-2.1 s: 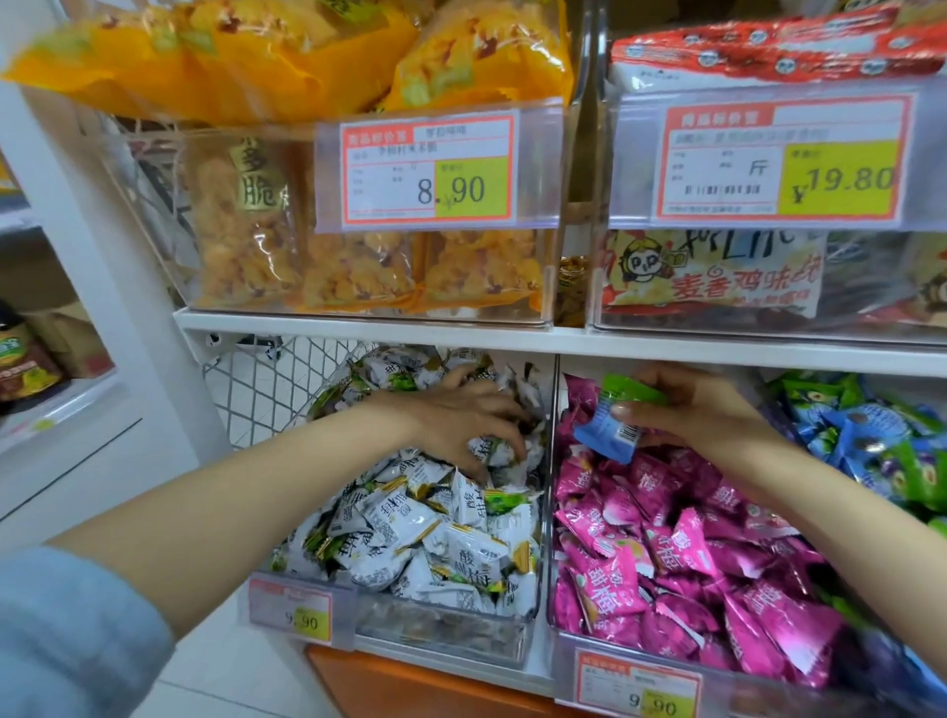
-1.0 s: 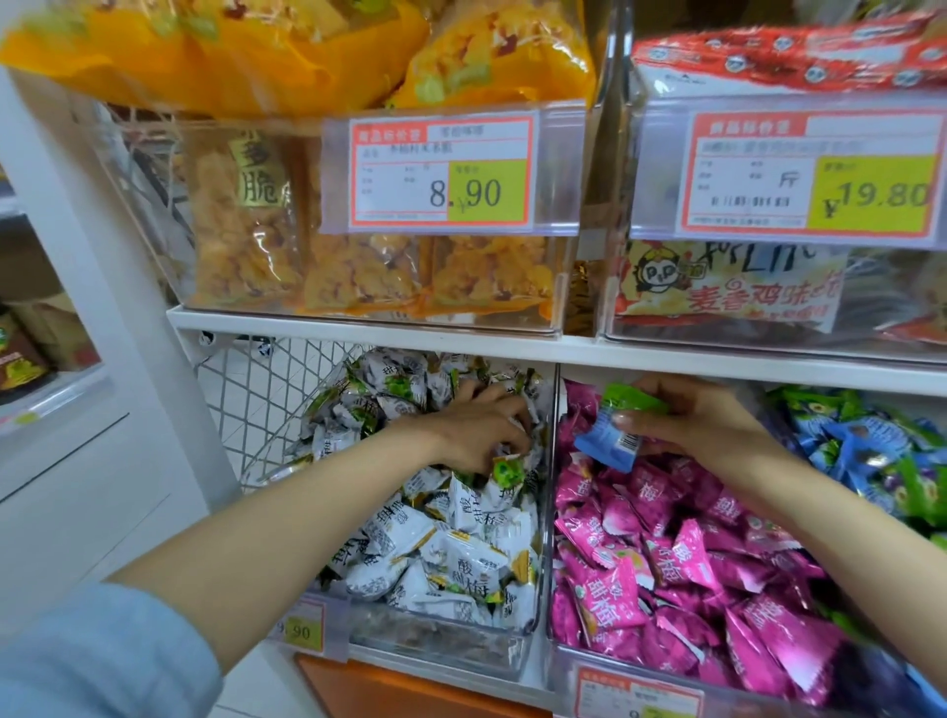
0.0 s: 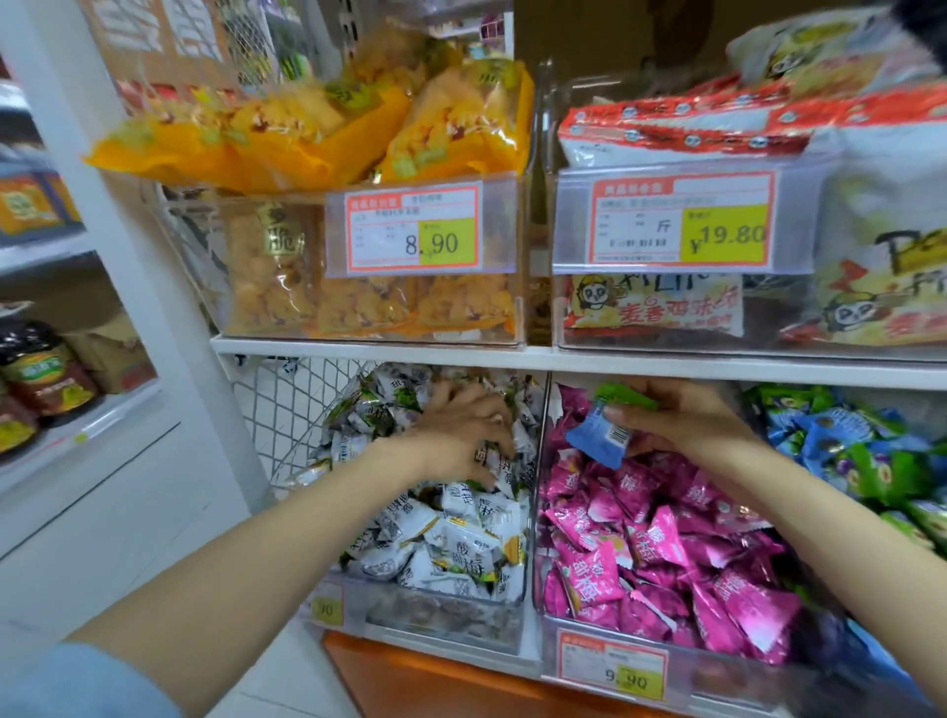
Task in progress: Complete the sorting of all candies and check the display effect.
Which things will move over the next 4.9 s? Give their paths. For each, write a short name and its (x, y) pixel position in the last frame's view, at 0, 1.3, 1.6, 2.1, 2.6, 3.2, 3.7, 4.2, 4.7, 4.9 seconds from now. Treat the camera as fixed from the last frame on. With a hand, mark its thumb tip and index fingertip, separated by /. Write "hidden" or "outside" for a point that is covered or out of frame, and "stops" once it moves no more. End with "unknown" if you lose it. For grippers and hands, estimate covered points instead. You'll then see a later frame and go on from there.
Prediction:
blue and green candy packet: (608, 425) (632, 442) (835, 415) hidden hidden hidden hidden hidden hidden hidden
pile of white and green wrapped candies: (429, 489) (424, 489) (424, 489) (424, 489) (415, 482) stops
left hand: (502, 478)/(515, 451) (637, 476)/(617, 447) (672, 459)/(663, 438) (538, 465)/(546, 451) (477, 583)/(496, 523) (474, 515)/(479, 457) (458, 465)/(449, 434) (472, 571)/(470, 456) (467, 505)/(463, 442) (465, 491)/(462, 435)
right hand: (601, 409)/(600, 394) (687, 468)/(701, 401) (828, 423)/(828, 401) (717, 470)/(701, 447) (505, 506)/(499, 484) (503, 487)/(500, 454) (476, 525)/(464, 412) (487, 533)/(461, 426) (489, 519)/(464, 420) (487, 508)/(463, 412)

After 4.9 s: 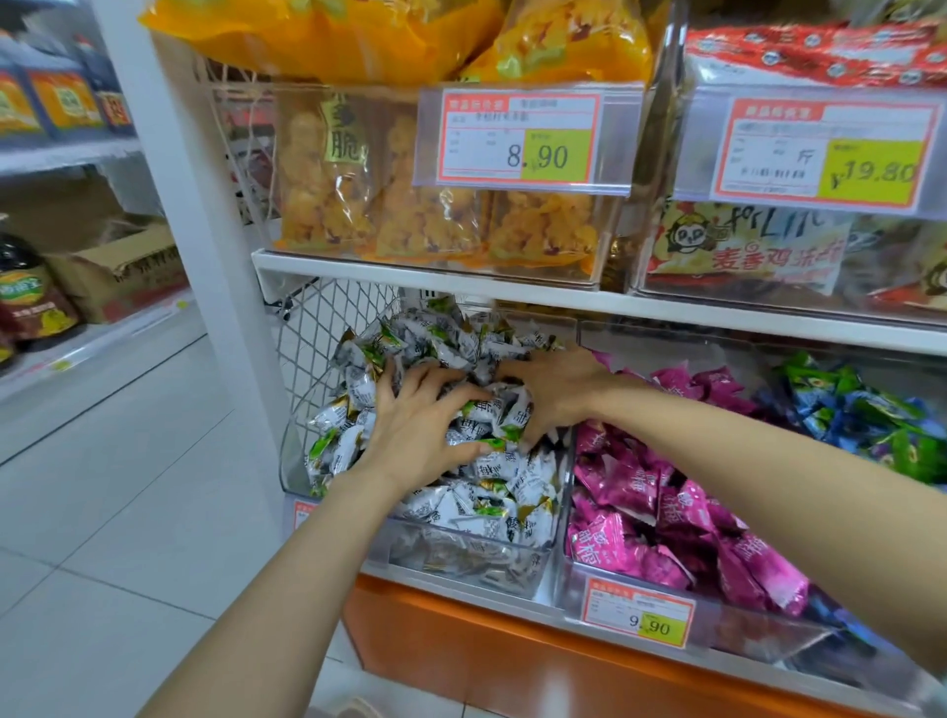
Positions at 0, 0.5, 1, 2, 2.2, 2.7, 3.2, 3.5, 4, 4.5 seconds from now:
left hand: (491, 441)/(490, 386) (513, 480)/(493, 386) (505, 471)/(492, 376) (465, 413)/(461, 359) (468, 407)/(462, 353) (469, 409)/(463, 354) (472, 417)/(466, 356) (484, 484)/(461, 363) (476, 452)/(464, 360) (464, 429)/(462, 353)
right hand: (510, 459)/(488, 365) (502, 440)/(482, 369) (513, 419)/(497, 353) (520, 405)/(492, 327) (508, 457)/(490, 346) (501, 461)/(490, 345) (511, 424)/(487, 338) (510, 411)/(492, 334) (489, 465)/(475, 348) (492, 421)/(476, 337)

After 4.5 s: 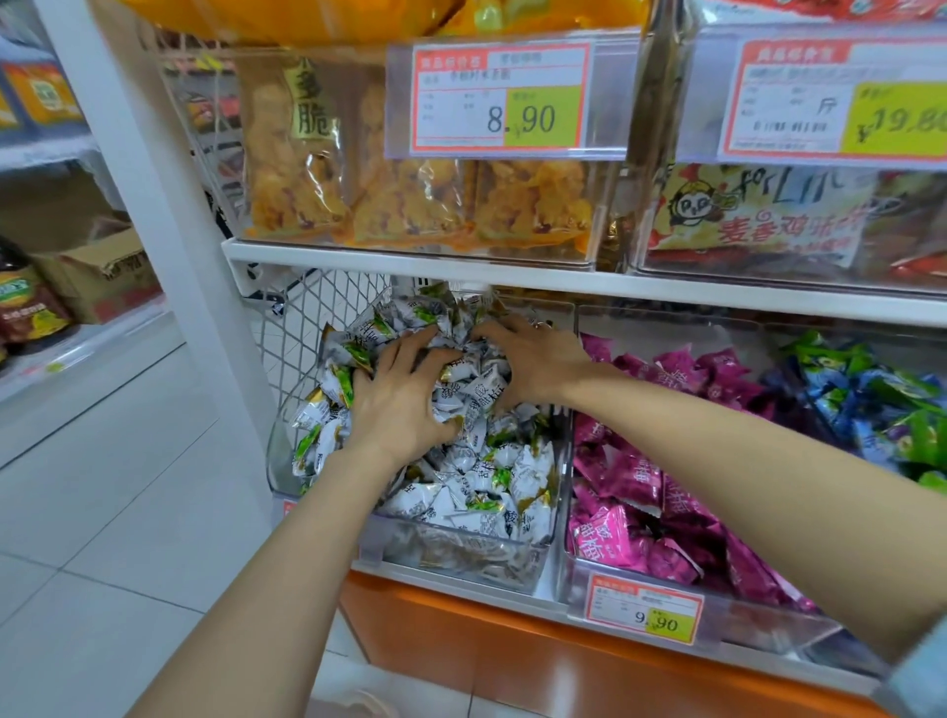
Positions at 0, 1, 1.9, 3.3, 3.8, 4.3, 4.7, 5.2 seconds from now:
left hand: (460, 421)/(456, 343) (459, 430)/(454, 346) (459, 435)/(453, 347) (444, 438)/(456, 354) (446, 447)/(452, 360) (439, 451)/(454, 374) (440, 455)/(450, 371) (431, 473)/(412, 370)
right hand: (490, 412)/(471, 325) (531, 487)/(480, 368) (511, 473)/(461, 381) (530, 522)/(462, 502) (533, 462)/(474, 463) (511, 519)/(441, 525) (529, 480)/(511, 500) (504, 478)/(469, 412)

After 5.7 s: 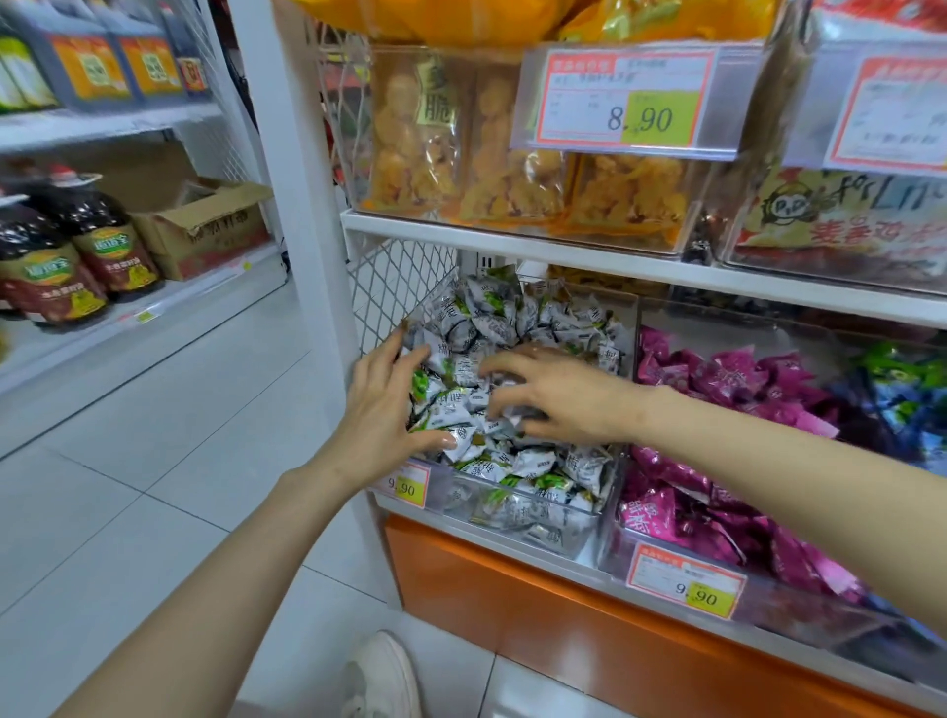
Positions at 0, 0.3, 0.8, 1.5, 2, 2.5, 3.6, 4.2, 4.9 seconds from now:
left hand: (457, 437)/(428, 334) (465, 431)/(432, 325) (493, 413)/(431, 324) (546, 437)/(513, 348) (499, 437)/(459, 344) (503, 454)/(468, 346) (562, 448)/(520, 358) (511, 428)/(414, 357) (486, 452)/(427, 361)
right hand: (506, 422)/(485, 411) (557, 433)/(522, 411) (474, 415)/(454, 349) (536, 417)/(518, 332) (523, 447)/(502, 396) (544, 389)/(524, 353) (560, 364)/(526, 304) (424, 364)/(405, 346) (476, 371)/(467, 365)

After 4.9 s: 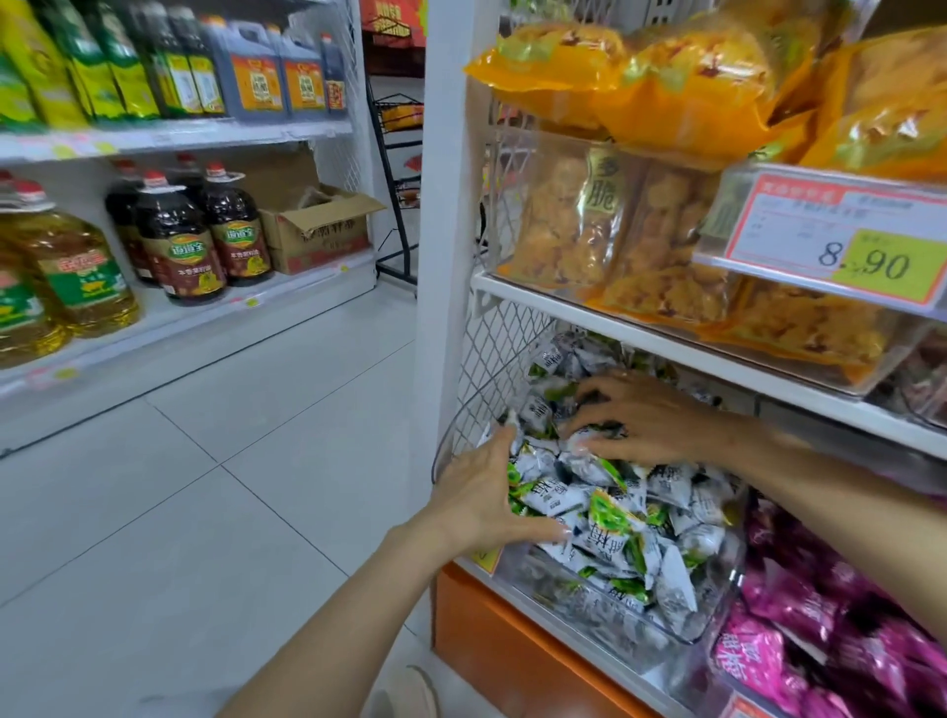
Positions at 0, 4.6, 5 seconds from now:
pile of white and green wrapped candies: (607, 489) (601, 469) (600, 476)
left hand: (569, 535)/(517, 418) (622, 473)/(612, 430) (598, 450)/(578, 412)
right hand: (573, 446)/(557, 430) (641, 460)/(590, 415) (621, 493)/(596, 437)

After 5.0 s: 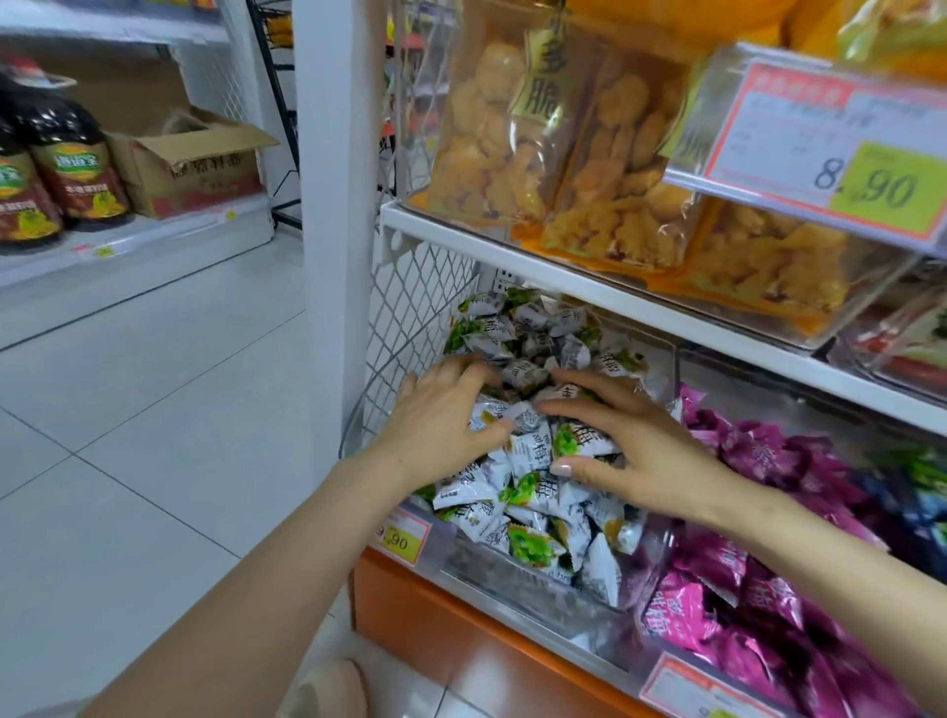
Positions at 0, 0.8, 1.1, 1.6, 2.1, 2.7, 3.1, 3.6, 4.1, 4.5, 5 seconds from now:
left hand: (528, 416)/(504, 374) (497, 436)/(507, 408) (497, 435)/(508, 412) (540, 453)/(528, 432) (549, 506)/(532, 393) (560, 553)/(559, 405) (549, 535)/(554, 401) (559, 531)/(551, 384) (560, 532)/(554, 397) (561, 525)/(574, 418) (560, 518)/(566, 414)
right hand: (553, 464)/(524, 402) (564, 508)/(553, 469) (586, 452)/(558, 425) (589, 469)/(550, 457) (592, 494)/(549, 443) (572, 545)/(547, 467) (569, 578)/(551, 478) (574, 556)/(557, 465) (524, 363)/(489, 338) (554, 381)/(526, 379) (587, 382)/(602, 384)

